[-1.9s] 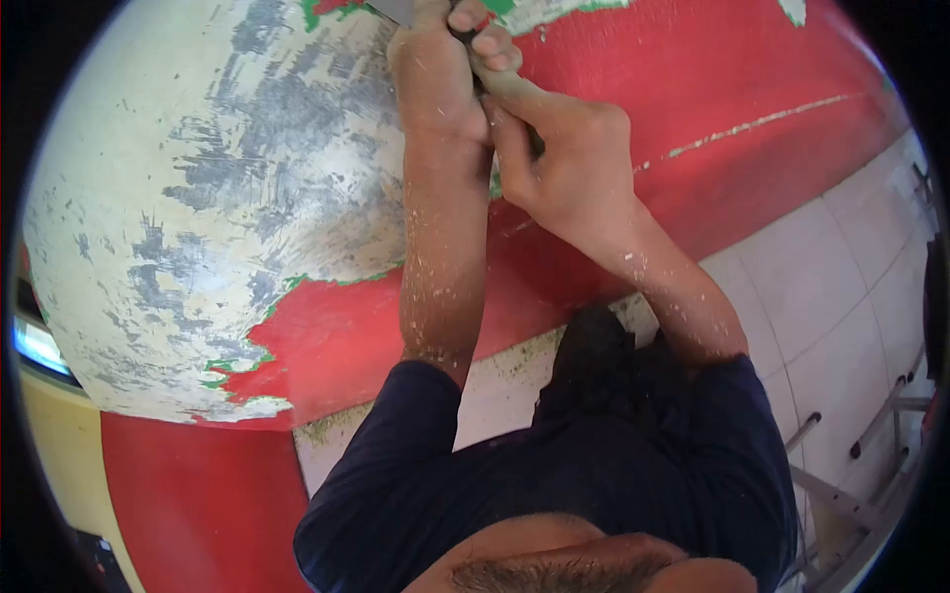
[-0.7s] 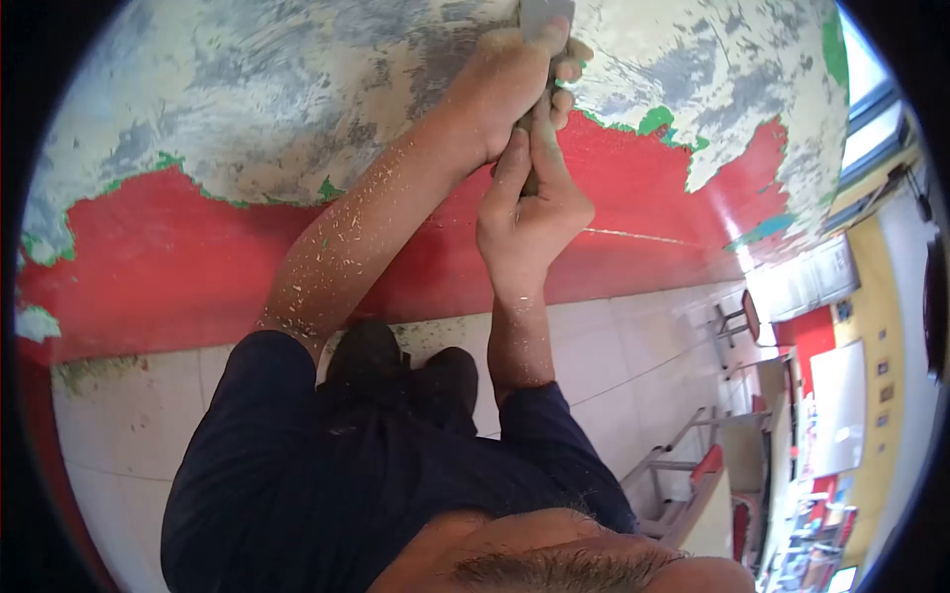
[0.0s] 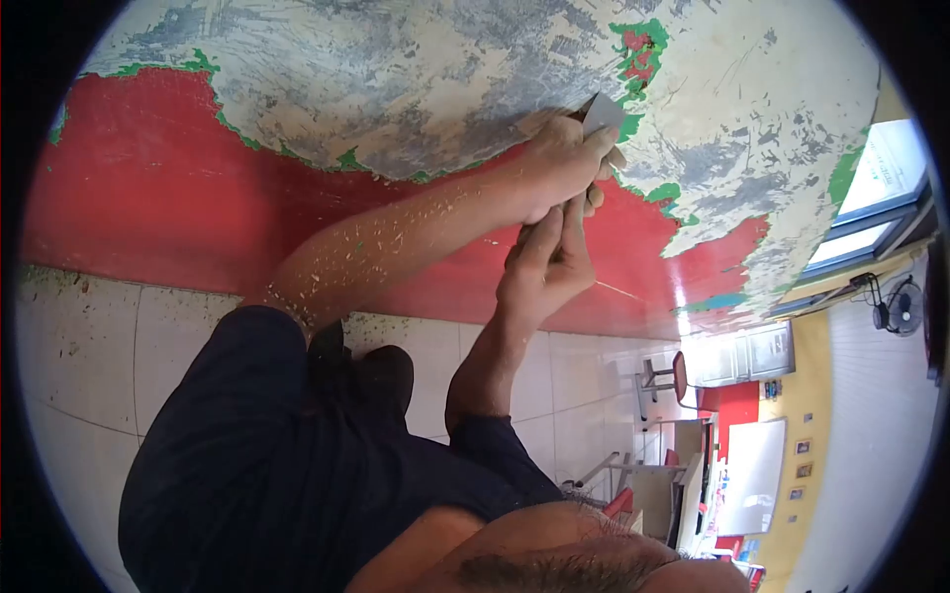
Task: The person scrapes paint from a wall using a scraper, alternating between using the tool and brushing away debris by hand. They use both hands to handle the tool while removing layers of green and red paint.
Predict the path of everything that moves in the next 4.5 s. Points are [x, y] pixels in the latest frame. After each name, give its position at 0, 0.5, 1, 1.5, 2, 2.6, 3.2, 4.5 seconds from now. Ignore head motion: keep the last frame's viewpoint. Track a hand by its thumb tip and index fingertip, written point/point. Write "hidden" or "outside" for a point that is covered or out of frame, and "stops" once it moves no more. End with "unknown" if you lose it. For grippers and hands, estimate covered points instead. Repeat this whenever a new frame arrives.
metal paint scraper with yellowish handle: [585, 151] [598, 139] [608, 121] [586, 117] [599, 99] [586, 111] [580, 144] [637, 312]
left hand: [627, 123]/[621, 155] [634, 117]/[628, 155] [640, 99]/[627, 137] [616, 98]/[619, 132] [635, 72]/[629, 116] [622, 82]/[629, 123] [618, 107]/[619, 139] [640, 90]/[676, 47]
right hand: [559, 208]/[574, 180] [567, 199]/[584, 169] [566, 180]/[587, 148] [550, 179]/[575, 141] [565, 165]/[586, 131] [563, 152]/[589, 116] [564, 191]/[583, 153] [626, 331]/[644, 313]

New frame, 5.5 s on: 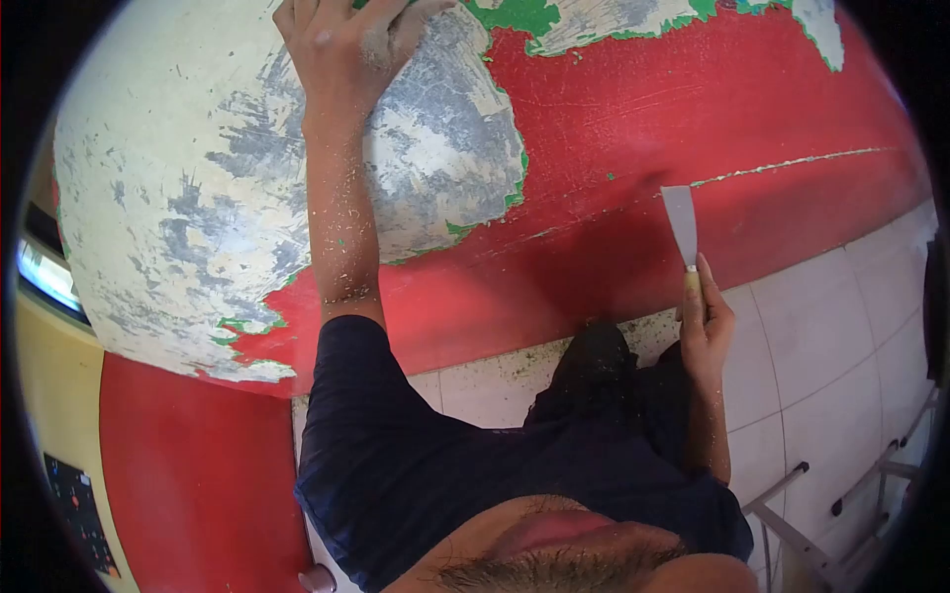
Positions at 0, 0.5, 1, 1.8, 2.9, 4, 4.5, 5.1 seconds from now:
metal paint scraper with yellowish handle: [690, 264] [655, 281] [544, 148] [498, 59] [487, 53] [523, 82] stops
left hand: outside [457, 24]/outside [496, 94]/[575, 93] [474, 5]/[520, 38] [459, 9]/[507, 44] [488, 20]/[536, 48] [476, 26]/[527, 51] [493, 27]/[536, 54]
right hand: [693, 287]/[700, 257] [654, 302]/[663, 273] [561, 202]/[567, 138] [521, 111]/[513, 77] [508, 106]/[499, 63] [548, 124]/[548, 87] [536, 136]/[525, 98] [550, 121]/[535, 83]

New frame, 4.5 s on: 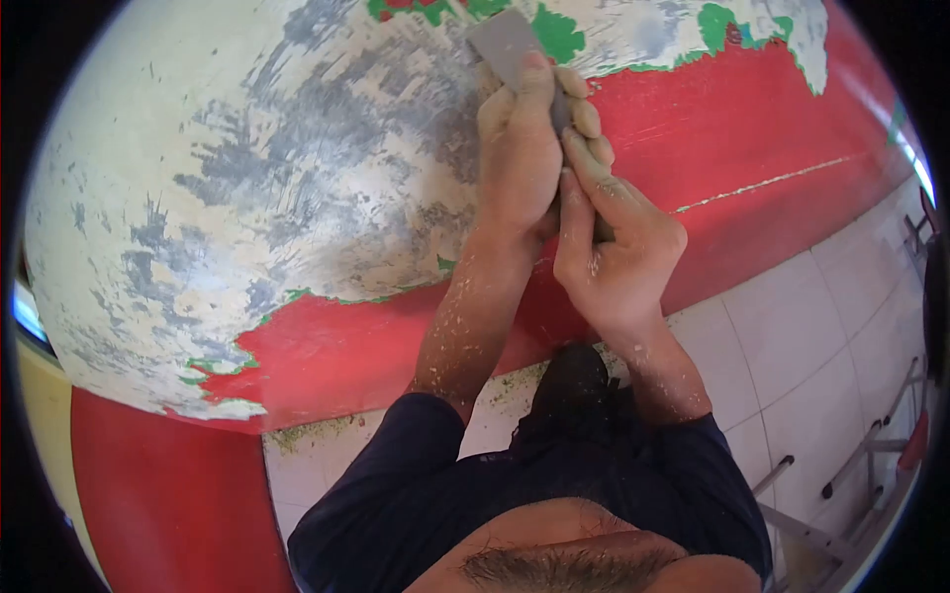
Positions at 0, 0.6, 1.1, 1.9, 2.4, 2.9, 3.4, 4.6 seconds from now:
metal paint scraper with yellowish handle: [560, 119] [564, 118] [572, 122] [573, 135] [544, 63] [528, 62] [510, 112] [490, 85]
left hand: [511, 46]/[566, 80] [536, 50]/[579, 86] [535, 61]/[590, 93] [551, 75]/[591, 102] [509, 5]/[558, 38] [501, 11]/[537, 38] [484, 64]/[521, 85] [463, 28]/[508, 63]
right hand: [572, 174]/[568, 134] [590, 161]/[577, 118] [599, 179]/[587, 143] [601, 195]/[587, 154] [573, 109]/[553, 70] [553, 120]/[537, 88] [539, 174]/[516, 141] [514, 141]/[500, 106]

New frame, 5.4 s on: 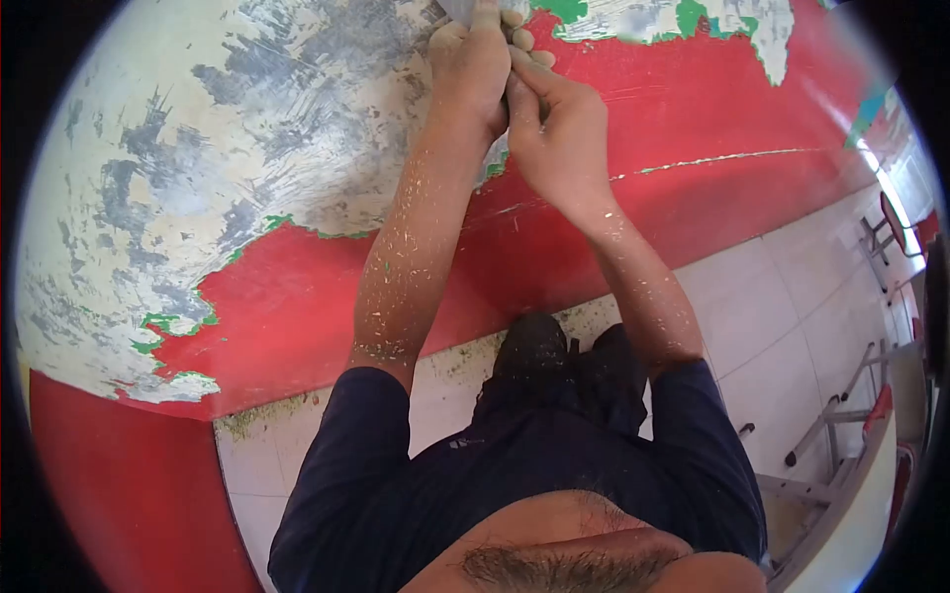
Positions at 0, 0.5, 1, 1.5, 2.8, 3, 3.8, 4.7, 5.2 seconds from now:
metal paint scraper with yellowish handle: [503, 40] [500, 21] [497, 1] [483, 8] outside [673, 159] [638, 233] [395, 30] [366, 36]
left hand: [491, 13]/[519, 33] outside outside outside outside [471, 38]/outside [518, 106]/[546, 89] [444, 1]/[451, 33] outside/[420, 23]
right hand: [523, 90]/[507, 70] [494, 30]/[471, 14] [517, 60]/[505, 28] [489, 56]/[481, 30] outside [671, 178]/[674, 144] [636, 249]/[635, 230] [363, 50]/[398, 42] [337, 66]/[349, 68]

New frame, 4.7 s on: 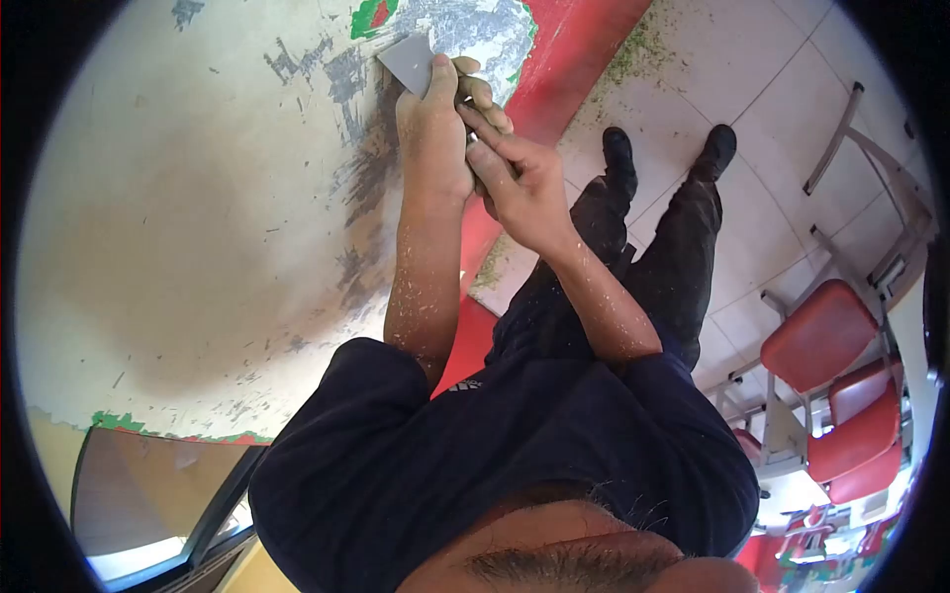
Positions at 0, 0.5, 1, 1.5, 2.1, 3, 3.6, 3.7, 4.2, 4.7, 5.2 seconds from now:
metal paint scraper with yellowish handle: [454, 111] [447, 130] [434, 123] [432, 127] [437, 124] [430, 106] [433, 106] [434, 110] [445, 118] [446, 113] [425, 92]
left hand: [435, 59]/[473, 71] [421, 74]/[452, 88] [412, 63]/[444, 82] [415, 65]/[442, 86] [390, 70]/[434, 73] [402, 50]/[438, 71] [402, 48]/[444, 74] [407, 57]/[444, 80] [413, 60]/[450, 81] [406, 47]/[443, 73] [395, 37]/[430, 63]
right hand: [473, 147]/[460, 109] [467, 160]/[455, 142] [452, 154]/[442, 136] [450, 159]/[435, 163] [454, 151]/[445, 152] [458, 137]/[450, 144] [456, 134]/[456, 156] [458, 139]/[461, 158] [462, 144]/[459, 163] [462, 145]/[457, 156] [454, 126]/[449, 141]

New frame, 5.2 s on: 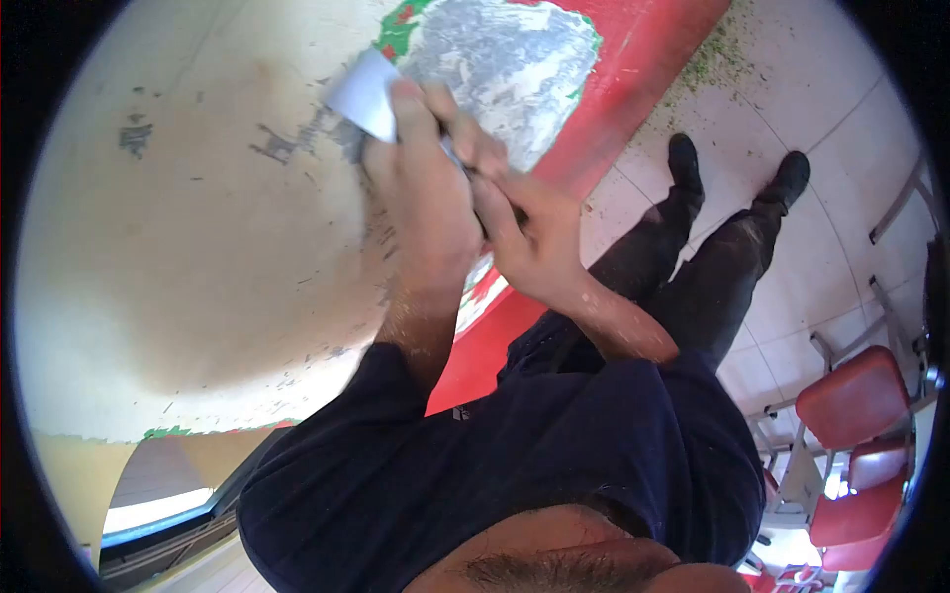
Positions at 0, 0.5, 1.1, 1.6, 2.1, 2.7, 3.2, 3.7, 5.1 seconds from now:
metal paint scraper with yellowish handle: [451, 154] [469, 133] [495, 149] [496, 113] [507, 120] [515, 104] [508, 96] [508, 132] [504, 145]
left hand: [408, 90]/[454, 124] [421, 60]/[470, 97] [458, 75]/[498, 108] [467, 41]/[506, 80] [471, 44]/[510, 86] [489, 24]/[529, 69] [470, 8]/[511, 50] [474, 47]/[513, 90] [466, 52]/[505, 94]
right hand: [488, 190]/[483, 203] [491, 168]/[485, 182] [522, 182]/[519, 195] [512, 160]/[503, 154] [515, 172]/[510, 159] [523, 155]/[522, 134] [516, 154]/[517, 132] [517, 170]/[515, 164] [514, 176]/[519, 185]

